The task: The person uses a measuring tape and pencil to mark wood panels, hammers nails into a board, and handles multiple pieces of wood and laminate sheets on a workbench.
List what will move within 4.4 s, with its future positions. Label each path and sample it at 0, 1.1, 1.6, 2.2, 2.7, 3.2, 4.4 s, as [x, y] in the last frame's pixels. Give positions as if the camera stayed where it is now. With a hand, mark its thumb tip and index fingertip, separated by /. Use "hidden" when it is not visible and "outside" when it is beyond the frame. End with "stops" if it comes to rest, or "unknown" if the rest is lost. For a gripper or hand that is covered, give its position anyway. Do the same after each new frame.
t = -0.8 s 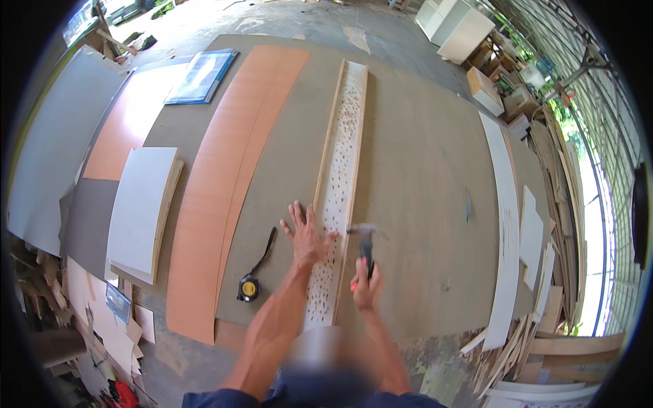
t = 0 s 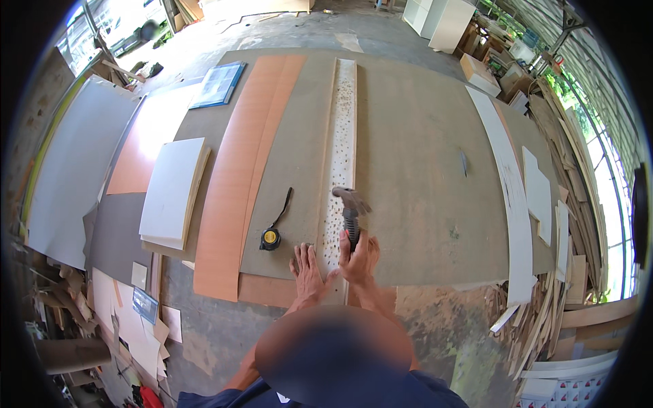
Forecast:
claw hammer with black and red handle: [351, 221] [325, 250] [330, 253] stops
long white board with saw marks: [511, 182] [511, 182] [511, 182] [511, 182] [511, 184] [448, 171] [393, 175]
left hand: [336, 272]/[309, 247] [279, 244]/[264, 226] [268, 246]/[254, 226] [273, 300]/[251, 298] [325, 325]/[315, 322] [446, 310]/[443, 305] [343, 303]/[344, 306]
right hand: [344, 234]/[353, 236] [322, 271]/[334, 261] [449, 293]/[452, 291] [517, 282]/[526, 283] [530, 267]/[530, 274] [466, 268]/[461, 278] [387, 276]/[391, 273]

